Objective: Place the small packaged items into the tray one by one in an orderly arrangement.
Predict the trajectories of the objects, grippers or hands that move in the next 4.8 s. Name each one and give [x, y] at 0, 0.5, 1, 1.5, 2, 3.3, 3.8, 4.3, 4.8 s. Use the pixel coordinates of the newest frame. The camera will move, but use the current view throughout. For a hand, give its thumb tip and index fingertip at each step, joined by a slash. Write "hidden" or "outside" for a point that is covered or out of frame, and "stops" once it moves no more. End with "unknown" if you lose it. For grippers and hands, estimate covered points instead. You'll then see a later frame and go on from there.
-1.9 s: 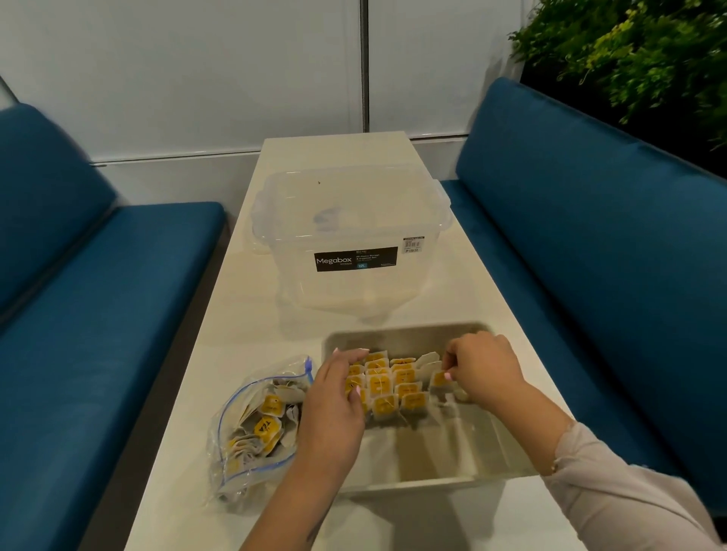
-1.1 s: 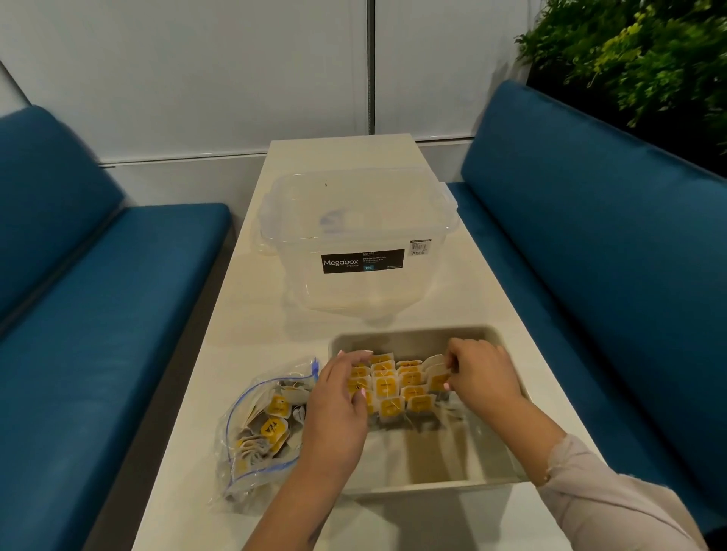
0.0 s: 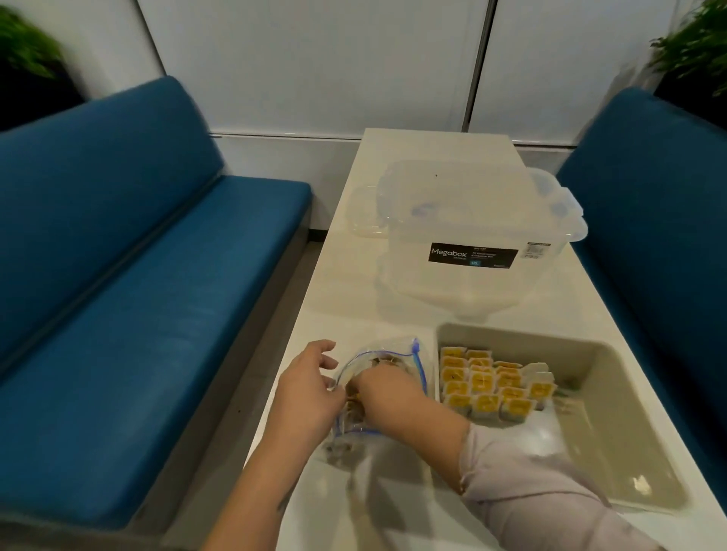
yellow-tagged tea bag: hidden hidden [374, 380] [383, 327] [395, 354] [438, 329] [518, 340] [572, 399] [548, 408]
yellow-tagged tea bag: hidden hidden hidden hidden [378, 327] [397, 340] [455, 338] [454, 342] [455, 348]
left hand: [341, 385]/[337, 343] [337, 383]/[342, 342] [343, 370]/[342, 336] [381, 337]/[394, 313] [383, 338]/[409, 321] [441, 356]/[426, 320] [501, 365]/[476, 329] [475, 348]/[474, 333] [480, 357]/[474, 338]
right hand: [361, 399]/[355, 398] [357, 396]/[354, 399] [381, 366]/[389, 380] [392, 332]/[388, 347] [414, 330]/[404, 330] [437, 339]/[444, 345] [515, 324]/[519, 325] [584, 381]/[567, 379] [557, 396]/[543, 393]

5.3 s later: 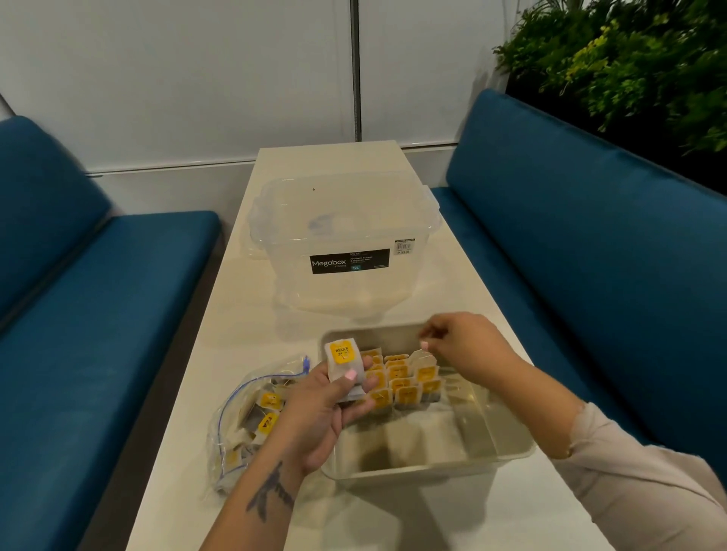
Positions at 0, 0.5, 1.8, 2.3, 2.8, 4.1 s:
yellow-tagged tea bag: [344, 359] [384, 370] [443, 357] stops
yellow-tagged tea bag: [353, 390] [365, 380] [346, 369] [351, 365] [394, 348] [447, 362]
left hand: [357, 370]/[367, 356] [390, 384]/[396, 371] [344, 361]/[353, 362] [350, 356]/[359, 357] [410, 366]/[404, 343] [363, 378]/[361, 345]
right hand: [420, 339]/[414, 336] [381, 356]/[381, 350] [457, 336]/[451, 346] [459, 337]/[452, 347] [415, 323]/[413, 314] [459, 339]/[450, 343]

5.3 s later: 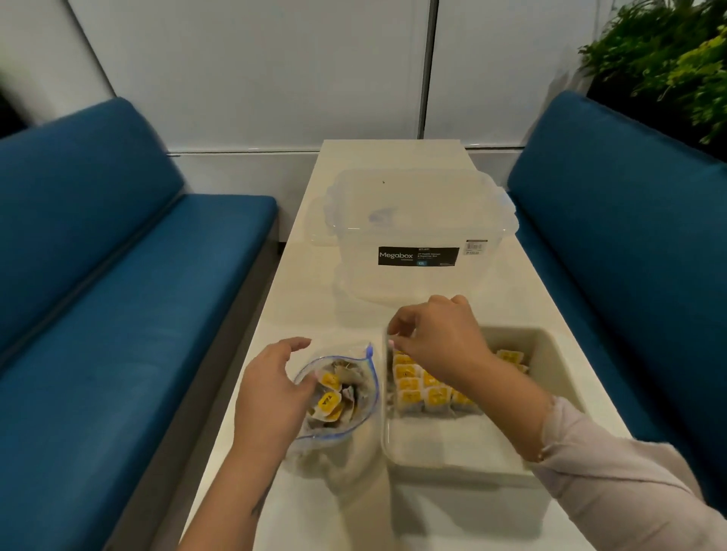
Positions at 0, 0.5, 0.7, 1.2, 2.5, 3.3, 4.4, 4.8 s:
yellow-tagged tea bag: hidden hidden hidden hidden [330, 340] [384, 341] [529, 343] [531, 377]
yellow-tagged tea bag: hidden hidden hidden hidden [325, 354] [357, 347] [420, 342] [425, 352]
left hand: [316, 371]/[311, 339] [287, 384]/[298, 356] [288, 385]/[300, 356] [286, 383]/[299, 354] [332, 353]/[338, 315] [379, 349]/[388, 336] [420, 339]/[430, 336] [425, 349]/[430, 354]
right hand: [383, 327]/[383, 323] [333, 397]/[321, 396] [329, 399]/[320, 394] [331, 386]/[328, 385] [334, 317]/[337, 338] [378, 336]/[384, 323] [527, 330]/[530, 328] [537, 355]/[533, 358]

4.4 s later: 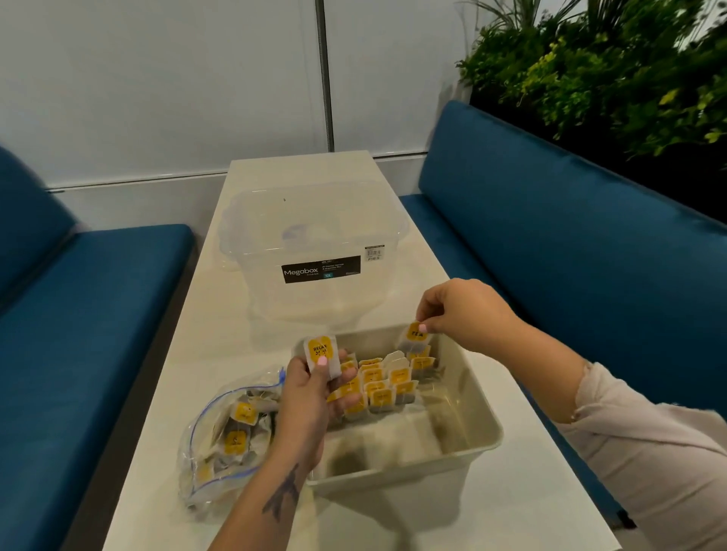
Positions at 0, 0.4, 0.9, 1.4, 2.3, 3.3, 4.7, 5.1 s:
yellow-tagged tea bag: [415, 337] [434, 367] [423, 372] [427, 372] hidden hidden hidden hidden
yellow-tagged tea bag: [323, 356] [328, 364] [329, 366] [343, 363] [431, 363] [423, 374] stops
left hand: [321, 352]/[332, 348] [326, 362]/[332, 365] [328, 365]/[334, 364] [341, 362]/[346, 361] [340, 368]/[342, 343] [340, 379]/[343, 356] [193, 416]/[210, 384] [189, 413]/[210, 381]
right hand: [416, 325]/[417, 323] [437, 345]/[435, 348] [428, 351]/[429, 357] [426, 338]/[422, 339] [434, 344]/[432, 347] [420, 359]/[426, 358] [250, 427]/[245, 427] [246, 423]/[246, 414]

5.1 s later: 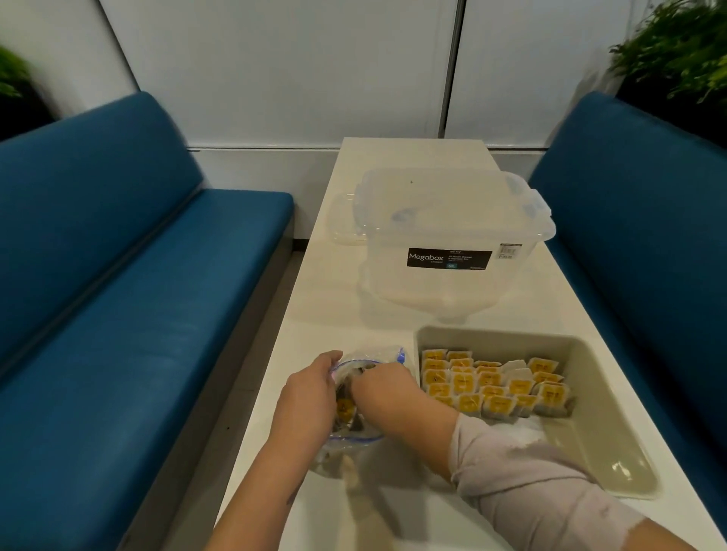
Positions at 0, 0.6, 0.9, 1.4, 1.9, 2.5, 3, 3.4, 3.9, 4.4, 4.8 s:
yellow-tagged tea bag: hidden [370, 382] [419, 348] [518, 346] [567, 403] [554, 412] stops
left hand: [320, 371]/[337, 346] [342, 335]/[353, 329] [434, 357]/[429, 338] [476, 377]/[476, 334] [465, 394]/[474, 358] [464, 394]/[476, 359] [433, 375]/[458, 349] [335, 384]/[345, 366] [309, 396]/[323, 345] stops
right hand: [365, 393]/[362, 385] [364, 365]/[359, 363] [418, 333]/[411, 329] [520, 339]/[520, 331] [583, 384]/[567, 385] [561, 391]/[560, 397] [526, 367]/[520, 352] [415, 357]/[403, 347] [358, 407]/[344, 392] [357, 404]/[350, 398] [349, 386]/[350, 390]

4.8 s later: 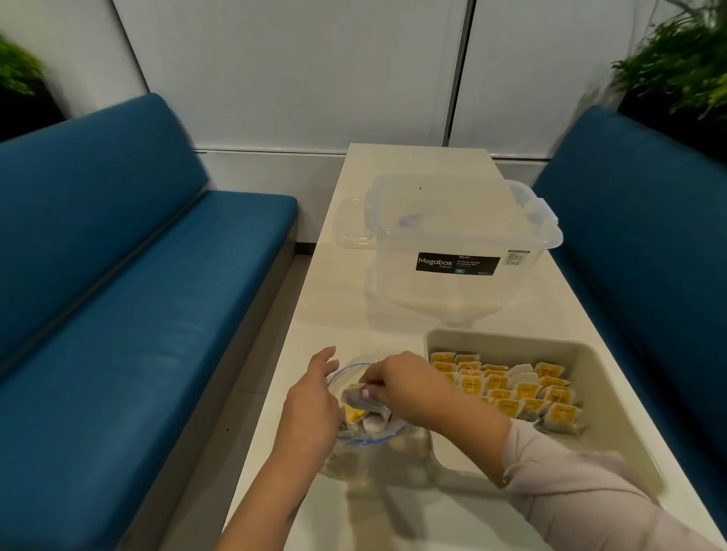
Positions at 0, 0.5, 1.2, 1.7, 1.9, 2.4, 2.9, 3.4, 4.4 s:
yellow-tagged tea bag: [366, 398] [368, 334] [409, 352] [474, 355] [517, 351] [554, 409] [539, 415] stops
yellow-tagged tea bag: [361, 398] [365, 332] [402, 348] [446, 361] [455, 361] [467, 368] [468, 368] [483, 372] [589, 427]
left hand: [319, 399]/[333, 344] [357, 339]/[370, 330] [404, 350]/[419, 343] [442, 343]/[462, 344] [448, 344]/[470, 349] [459, 353]/[477, 355] [459, 355]/[480, 356] [479, 362]/[492, 367] [468, 376]/[489, 353]
right hand: [361, 386]/[362, 390] [372, 324]/[369, 330] [405, 336]/[408, 315] [469, 338]/[472, 335] [509, 336]/[518, 334] [559, 398]/[561, 399] [544, 400]/[540, 396] [549, 368]/[548, 366] [579, 405]/[574, 403]

